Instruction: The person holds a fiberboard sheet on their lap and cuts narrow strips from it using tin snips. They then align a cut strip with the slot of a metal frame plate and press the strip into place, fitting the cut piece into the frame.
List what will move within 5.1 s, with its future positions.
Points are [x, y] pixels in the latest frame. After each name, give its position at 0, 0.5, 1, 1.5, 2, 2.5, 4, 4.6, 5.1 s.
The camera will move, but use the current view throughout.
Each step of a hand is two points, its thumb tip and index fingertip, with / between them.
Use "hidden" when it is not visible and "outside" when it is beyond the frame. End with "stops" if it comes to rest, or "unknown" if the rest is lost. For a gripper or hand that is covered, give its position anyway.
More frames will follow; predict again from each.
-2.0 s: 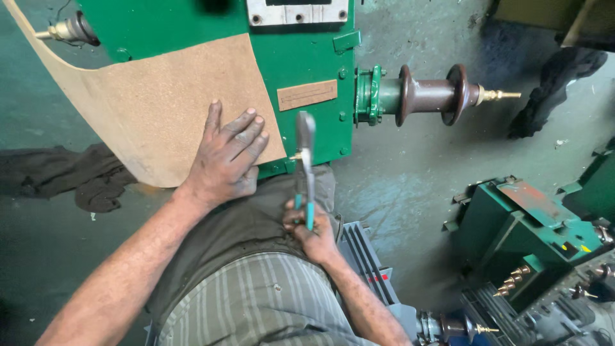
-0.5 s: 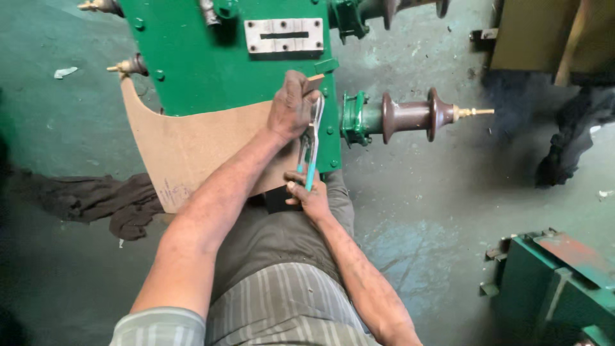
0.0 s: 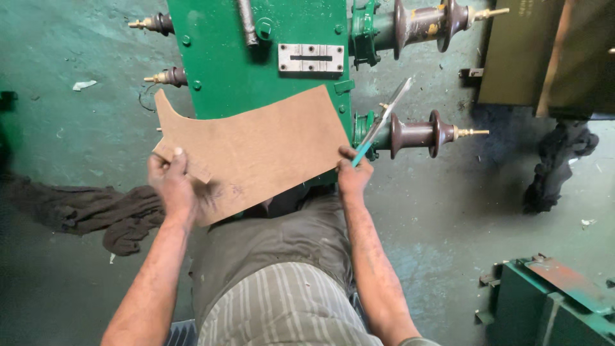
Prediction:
small fiberboard strip: [184, 161] [196, 174] [227, 150] [292, 179] [320, 185] [300, 215] [287, 233] [292, 266] [288, 264]
teal-handled tin snips: [386, 113] [383, 132] [301, 151] [301, 145] stops
slotted metal frame plate: [311, 58] [311, 58] [311, 58] [311, 59] [332, 179] [306, 208] [290, 231] [297, 254] [295, 251]
left hand: [178, 142]/[174, 145] [184, 156]/[183, 155] [217, 143]/[201, 132] [279, 177]/[260, 157] [310, 178]/[292, 157] [294, 205]/[278, 177] [273, 222]/[265, 200] [288, 277]/[236, 215] [286, 277]/[232, 210]
right hand: [340, 152]/[339, 136] [352, 172]/[358, 157] [309, 183]/[324, 162] [308, 67]/[301, 30] [355, 182]/[315, 180] [334, 212]/[296, 212] [322, 254]/[286, 238] [328, 288]/[304, 261] [333, 285]/[300, 262]

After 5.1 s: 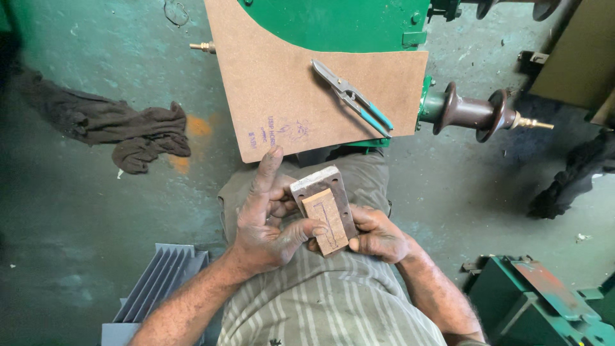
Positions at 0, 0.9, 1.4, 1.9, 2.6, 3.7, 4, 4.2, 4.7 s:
small fiberboard strip: [326, 221] [313, 212] [304, 204] [297, 188] [313, 195] [324, 185] [327, 181] [332, 179] [338, 186]
slotted metal frame plate: [324, 207] [315, 202] [307, 201] [299, 190] [312, 192] [324, 182] [324, 177] [328, 176] [335, 180]
left hand: [318, 233]/[273, 151] [309, 211]/[302, 177] [290, 202]/[276, 169] [280, 179]/[269, 151] [301, 200]/[288, 164] [317, 187]/[298, 134] [319, 184]/[280, 114] [326, 183]/[280, 114] [339, 199]/[287, 133]
right hand: [355, 247]/[322, 217] [335, 254]/[319, 200] [347, 245]/[310, 192] [340, 218]/[305, 179] [352, 224]/[316, 184] [359, 220]/[331, 177] [360, 216]/[332, 174] [365, 213]/[338, 171] [372, 214]/[339, 179]

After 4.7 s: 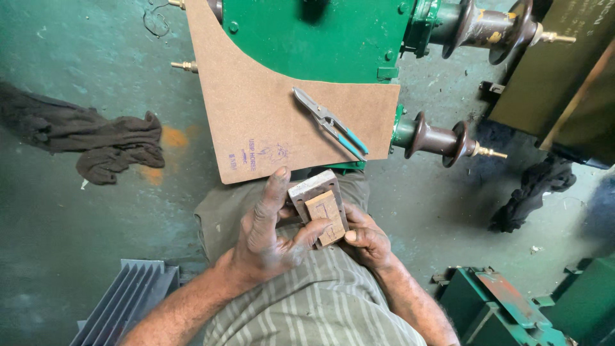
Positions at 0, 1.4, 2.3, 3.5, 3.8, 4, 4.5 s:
small fiberboard strip: [326, 218] [302, 235] [312, 223] [289, 268] [290, 266] [292, 265] [292, 271]
slotted metal frame plate: [320, 207] [303, 215] [309, 211] [291, 254] stops
left hand: [325, 227]/[280, 172] [286, 236]/[277, 205] [313, 232]/[298, 195] [256, 286]/[283, 237] [259, 270]/[290, 251] [257, 270]/[283, 246] [259, 276]/[283, 266]
right hand: [353, 236]/[321, 200] [336, 254]/[302, 220] [339, 244]/[315, 213] [316, 283]/[303, 239] [315, 281]/[302, 237] [323, 280]/[302, 236] [331, 269]/[301, 238]

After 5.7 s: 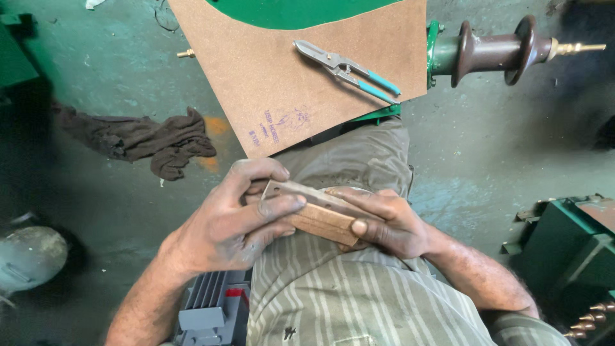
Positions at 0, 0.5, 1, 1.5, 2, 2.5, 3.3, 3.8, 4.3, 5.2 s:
small fiberboard strip: [320, 222] [328, 201] [329, 201] [329, 204] [326, 203] [322, 173] [281, 108] [303, 115] [315, 93] [388, 183]
teal-handled tin snips: [340, 67] [340, 67] [340, 67] [340, 67] [340, 67] [340, 67] [340, 67] [340, 65] [373, 93] [501, 82]
slotted metal frame plate: [318, 208] [328, 194] [328, 198] [324, 206] [321, 204] [327, 158] [351, 13] stops
left hand: [291, 232]/[302, 202] [296, 215]/[307, 183] [303, 213]/[308, 180] [307, 214]/[305, 178] [304, 219]/[304, 175] [300, 183]/[299, 139] [271, 99]/[262, 79] [305, 126]/[272, 82] [314, 104]/[303, 71] [363, 219]/[347, 168]
right hand: [353, 228]/[331, 191] [366, 193]/[333, 181] [366, 190]/[328, 186] [364, 192]/[324, 191] [364, 193]/[323, 188] [368, 181]/[337, 149] outside [360, 102]/[370, 87] [370, 174]/[369, 159] [393, 195]/[390, 174]

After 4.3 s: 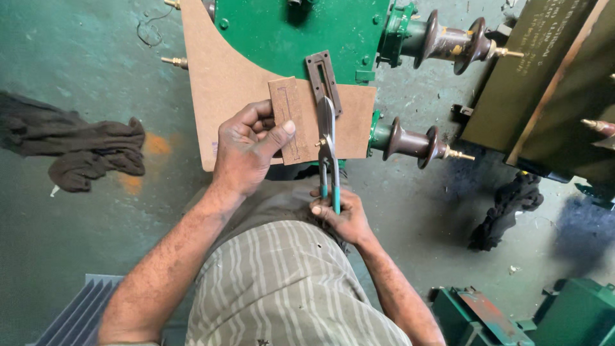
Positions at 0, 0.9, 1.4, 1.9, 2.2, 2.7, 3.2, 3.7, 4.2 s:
small fiberboard strip: [291, 121] [331, 207] [354, 212] [362, 222] [330, 237] [322, 250] [321, 242] [316, 251] [314, 250]
teal-handled tin snips: [328, 144] [418, 147] [407, 127] [423, 149] [408, 196] [391, 208] [381, 197] [368, 193] [367, 198]
left hand: [289, 127]/[285, 103] [308, 231]/[306, 180] [346, 230]/[358, 219] [348, 225]/[354, 197] [329, 244]/[334, 238] [322, 284]/[335, 254] [338, 264]/[323, 245] [318, 277]/[313, 226] [310, 264]/[311, 242]
right hand: [311, 211]/[312, 199] [334, 218]/[334, 201] [368, 211]/[351, 190] [369, 227]/[363, 212] [349, 266]/[339, 241] [331, 270]/[332, 253] [335, 275]/[325, 252] [321, 262]/[321, 255] [317, 266]/[321, 259]

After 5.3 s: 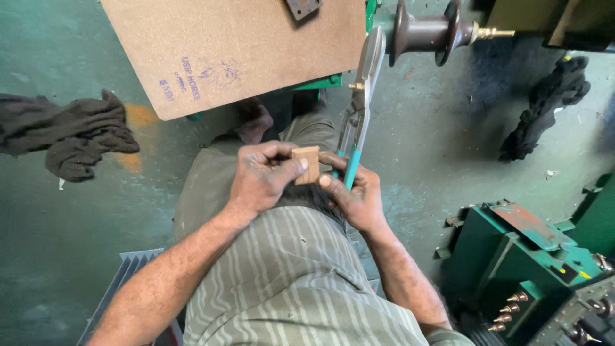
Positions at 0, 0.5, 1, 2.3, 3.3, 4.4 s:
small fiberboard strip: [307, 165] [292, 75] [295, 92] [303, 104] [305, 108] [304, 101]
teal-handled tin snips: [361, 92] [314, 150] [310, 150] [310, 158] [314, 153] [305, 151]
left hand: [301, 162]/[303, 154] [285, 69]/[288, 71] [289, 86]/[291, 89] [298, 101]/[301, 85] [301, 106]/[303, 93] [298, 101]/[299, 87]
right hand: [325, 180]/[324, 161] [321, 225]/[311, 215] [315, 236]/[303, 219] [309, 221]/[304, 210] [319, 214]/[316, 179] [312, 197]/[305, 186]

